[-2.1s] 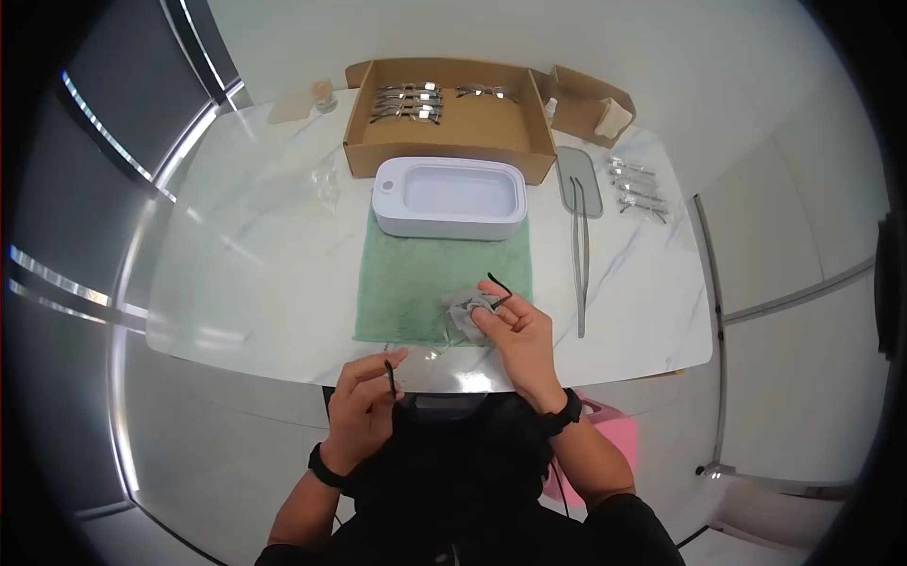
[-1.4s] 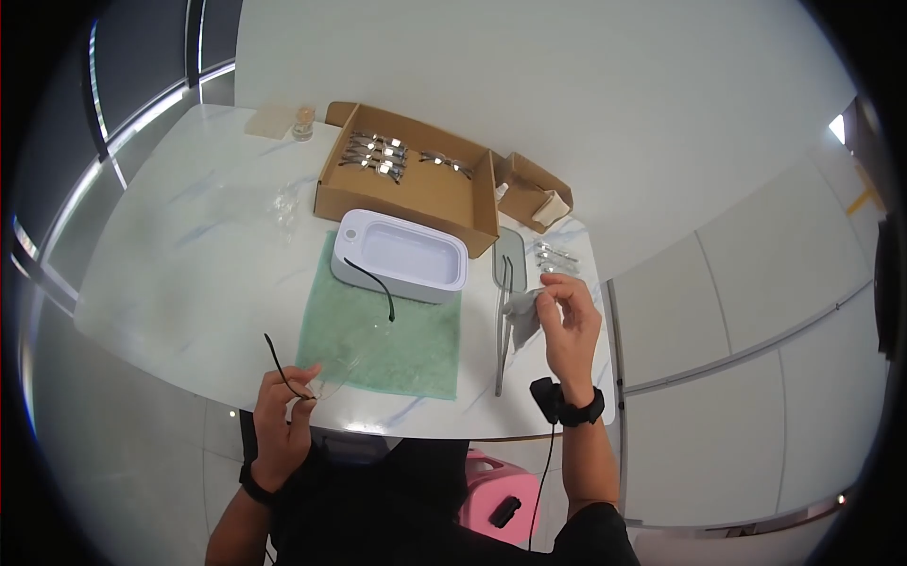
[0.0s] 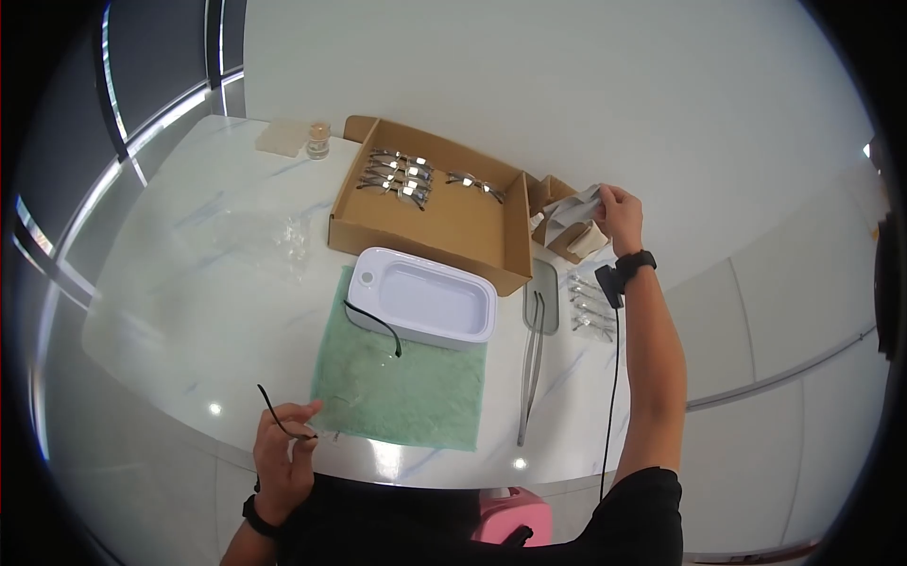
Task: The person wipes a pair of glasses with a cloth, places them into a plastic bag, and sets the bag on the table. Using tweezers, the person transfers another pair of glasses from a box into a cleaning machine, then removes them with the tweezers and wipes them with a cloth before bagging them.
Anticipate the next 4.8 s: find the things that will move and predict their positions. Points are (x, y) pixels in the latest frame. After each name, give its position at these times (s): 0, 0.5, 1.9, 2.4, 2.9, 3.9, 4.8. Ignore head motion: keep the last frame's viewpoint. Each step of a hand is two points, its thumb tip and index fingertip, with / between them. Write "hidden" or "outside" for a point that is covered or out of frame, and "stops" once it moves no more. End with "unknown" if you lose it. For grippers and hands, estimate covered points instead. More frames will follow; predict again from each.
rimless glasses with black temples: (361, 398) (366, 395) (430, 461) (424, 455) (414, 458) (415, 455) (436, 457)
beige cleaning cloth: (587, 242) (585, 241) (389, 481) (402, 490) (405, 489) (399, 485) (430, 464)
left hand: (308, 435)/(306, 435) (324, 430)/(320, 430) (387, 483)/(390, 460) (396, 506)/(398, 472) (388, 485)/(393, 467) (380, 467)/(399, 466) (386, 487)/(379, 482)
right hand: (602, 188)/(598, 188) (595, 231)/(598, 231) (405, 483)/(391, 463) (399, 490)/(408, 476) (408, 485)/(402, 475) (412, 480)/(402, 470) (449, 469)/(440, 460)

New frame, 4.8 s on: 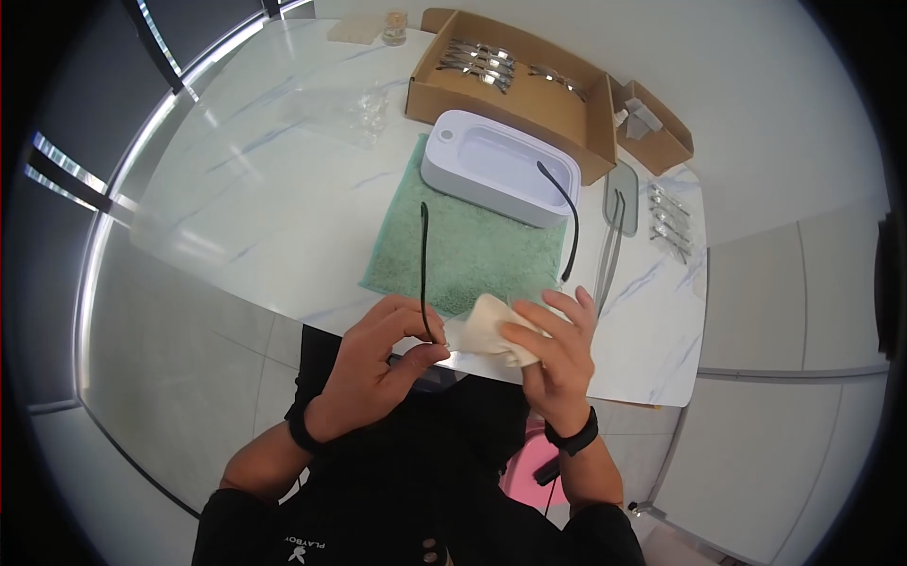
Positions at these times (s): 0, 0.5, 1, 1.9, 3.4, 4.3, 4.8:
rimless glasses with black temples: (503, 323) (467, 297) (465, 300) (483, 344) (474, 307) (509, 315) (465, 304)
beige cleaning cloth: (495, 330) (528, 311) (517, 300) (499, 310) (534, 333) (469, 326) (497, 313)
left hand: (441, 352)/(433, 345) (428, 346)/(423, 335) (421, 350)/(414, 336) (429, 371)/(433, 370) (416, 349)/(411, 349) (447, 361)/(461, 361) (437, 359)/(440, 353)
right hand: (514, 344)/(507, 327) (562, 317)/(527, 295) (542, 316)/(525, 281) (513, 310)/(498, 292) (567, 325)/(518, 304) (473, 333)/(455, 316) (517, 321)/(485, 305)

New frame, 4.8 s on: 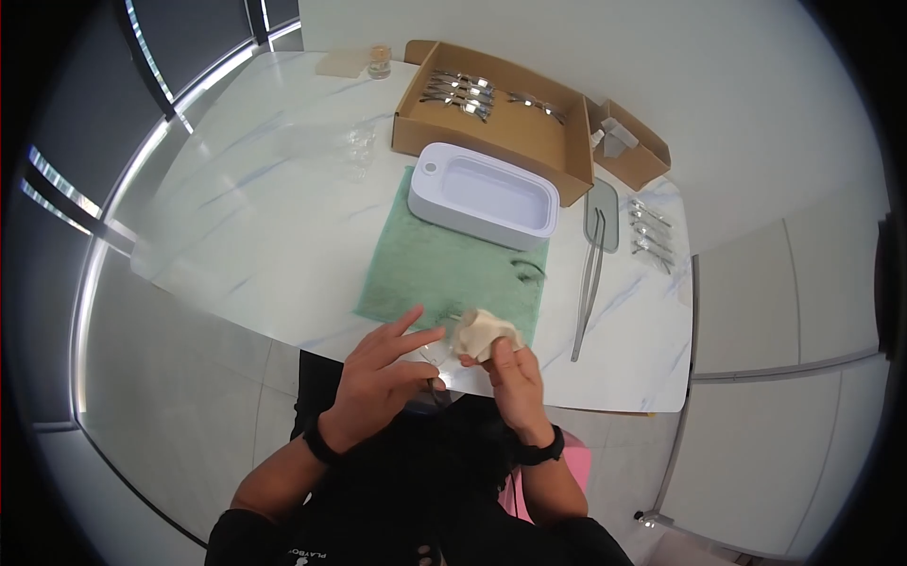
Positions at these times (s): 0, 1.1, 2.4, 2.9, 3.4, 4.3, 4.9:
rimless glasses with black temples: (453, 327) (487, 353) (466, 333) (458, 347) (433, 325) (413, 292) (416, 276)
beige cleaning cloth: (485, 334) (497, 328) (489, 360) (449, 346) (554, 316) (658, 183) (672, 170)
left hand: (430, 379)/(432, 373) (432, 402)/(442, 398) (422, 379)/(428, 377) (433, 388)/(437, 380) (405, 380)/(393, 371) (383, 353)/(371, 345) (383, 337)/(371, 329)
right hand: (503, 340)/(473, 328) (508, 329)/(483, 305) (516, 352)/(470, 335) (445, 353)/(424, 342) (562, 321)/(557, 310) (672, 192)/(663, 199) (691, 174)/(689, 173)

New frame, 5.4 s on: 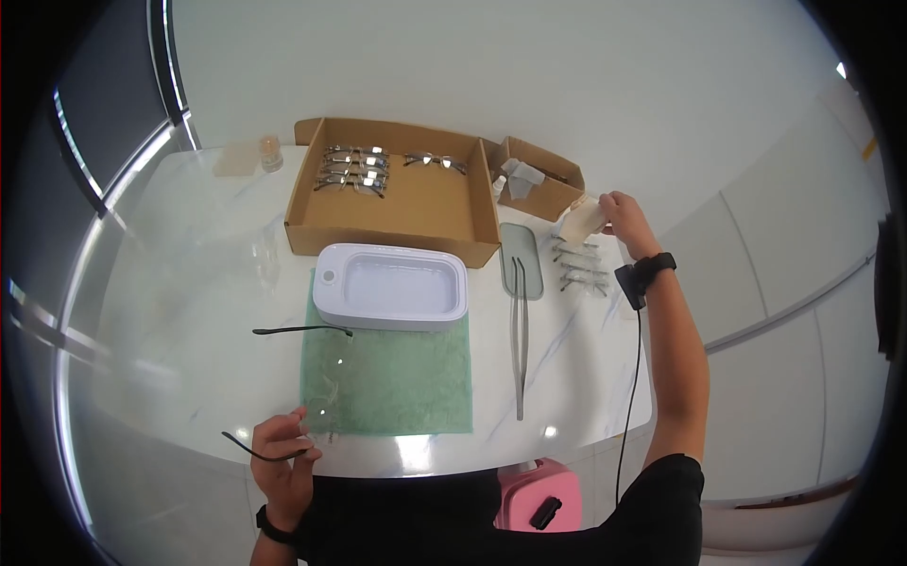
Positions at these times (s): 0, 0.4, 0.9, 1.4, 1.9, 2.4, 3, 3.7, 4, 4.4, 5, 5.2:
rimless glasses with black temples: (332, 388) (332, 389) (335, 394) (338, 394) (336, 393) (339, 393) (339, 398) (346, 392) (345, 389) (351, 396) (362, 439) (379, 450)
beige cleaning cloth: (581, 219) (584, 238) (592, 265) (572, 255) (570, 243) (580, 256) (583, 266) (600, 154) (583, 197) (571, 203) stops
left hand: (318, 447)/(304, 444) (320, 448)/(305, 446) (322, 457)/(309, 452) (326, 456)/(311, 453) (324, 453)/(309, 451) (326, 454)/(311, 452) (327, 457)/(310, 456) (333, 451)/(318, 450) (334, 449)/(317, 448) (337, 455)/(322, 455) (347, 474)/(337, 473) (354, 488)/(340, 486)
right hand: (604, 198)/(598, 207) (581, 221)/(571, 228) (588, 218)/(582, 242) (585, 231)/(580, 245) (581, 233)/(575, 225) (586, 244)/(578, 220) (610, 247)/(601, 212) (644, 148)/(647, 139) (595, 195)/(596, 186) (579, 225)/(582, 214) (482, 446)/(472, 397) (435, 457)/(442, 399)

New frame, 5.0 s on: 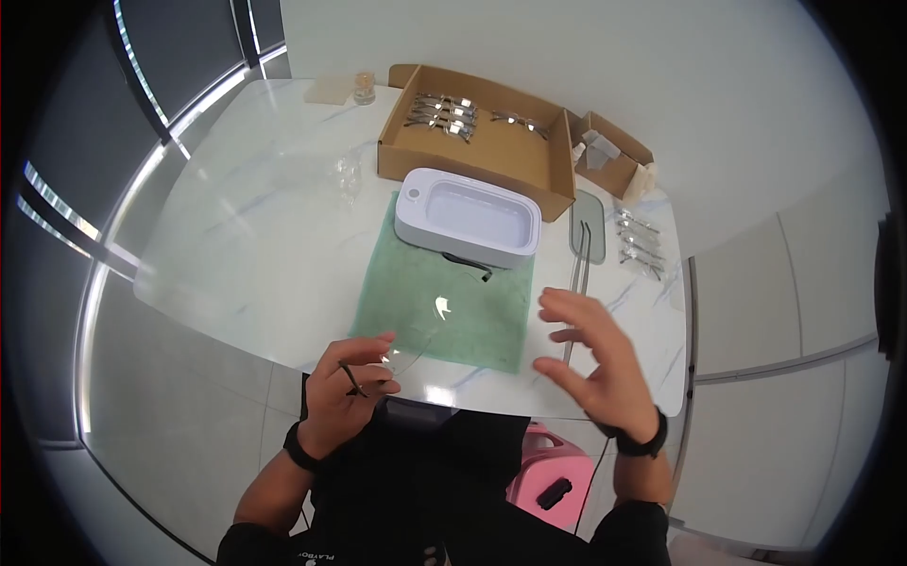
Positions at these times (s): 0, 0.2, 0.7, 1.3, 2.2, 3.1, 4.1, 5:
rimless glasses with black temples: (421, 344) (435, 358) (438, 379) (452, 376) (450, 371) (434, 350) (494, 339) (496, 336)
clear plastic bag: hidden hidden hidden hidden hidden hidden (326, 185) (331, 211)
left hand: (395, 380)/(387, 373) (397, 396)/(386, 388) (373, 361)/(380, 369) (393, 367)/(392, 382) (386, 376)/(391, 397) (367, 333)/(387, 374) (325, 211)/(341, 174) (338, 203)/(338, 204)
right hand: (540, 363)/(544, 305) (489, 373)/(512, 309) (480, 384)/(488, 343) (508, 369)/(498, 351) (500, 361)/(486, 347) (503, 349)/(479, 339) (544, 356)/(536, 339) (546, 358)/(541, 339)

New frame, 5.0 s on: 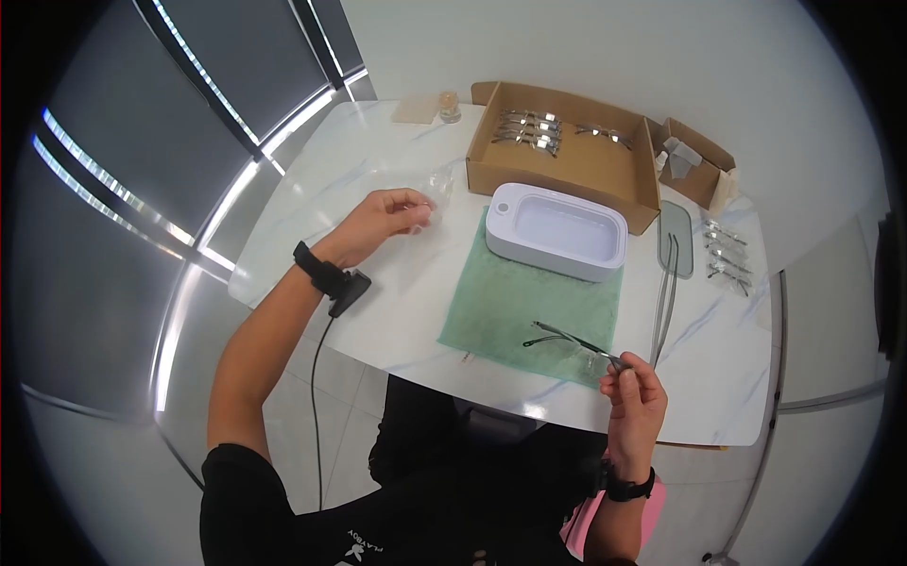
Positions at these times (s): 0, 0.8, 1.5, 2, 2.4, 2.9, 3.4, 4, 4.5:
rimless glasses with black temples: (578, 348) (588, 357) (565, 365) (522, 368) (525, 395) (574, 403) (643, 371) (729, 289) (734, 294)
clear plastic bag: (422, 224) (495, 357) (481, 379) (511, 379) (525, 398) (574, 405) (648, 373) (732, 292) (737, 296)
left hand: (428, 216)/(429, 218) (486, 349)/(510, 328) (505, 371)/(520, 350) (530, 378)/(544, 351) (535, 386)/(551, 353) (536, 421)/(552, 392) (533, 408)/(549, 374) (456, 376)/(463, 350) (442, 358)/(432, 381)
right hand: (624, 373)/(621, 354) (639, 385)/(640, 361) (609, 374)/(607, 350) (556, 374)/(563, 355) (563, 374)/(568, 366) (590, 413)/(601, 373) (659, 377)/(662, 365) (740, 300)/(739, 294) (718, 322)/(718, 310)

